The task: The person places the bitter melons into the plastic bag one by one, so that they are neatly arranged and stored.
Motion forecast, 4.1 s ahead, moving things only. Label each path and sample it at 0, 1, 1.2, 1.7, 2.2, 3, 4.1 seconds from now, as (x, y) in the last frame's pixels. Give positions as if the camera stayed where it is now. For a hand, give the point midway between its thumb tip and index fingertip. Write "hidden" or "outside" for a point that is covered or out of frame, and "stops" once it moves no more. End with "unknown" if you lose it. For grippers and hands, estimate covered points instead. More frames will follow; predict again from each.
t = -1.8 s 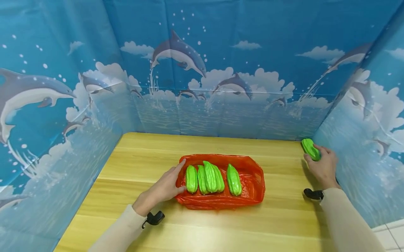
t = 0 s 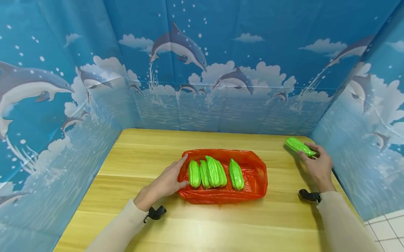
green bitter melon: (300, 147) (288, 146) (286, 146) (282, 145) (272, 147) (248, 157) (236, 166)
right hand: (308, 147) (303, 142) (300, 141) (292, 138) (281, 137) (254, 145) (239, 154)

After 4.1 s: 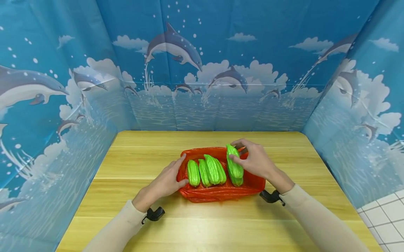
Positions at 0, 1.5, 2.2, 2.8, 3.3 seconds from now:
green bitter melon: (234, 162) (228, 167) stops
right hand: (236, 151) (229, 156) (231, 156) (236, 153) (242, 156)

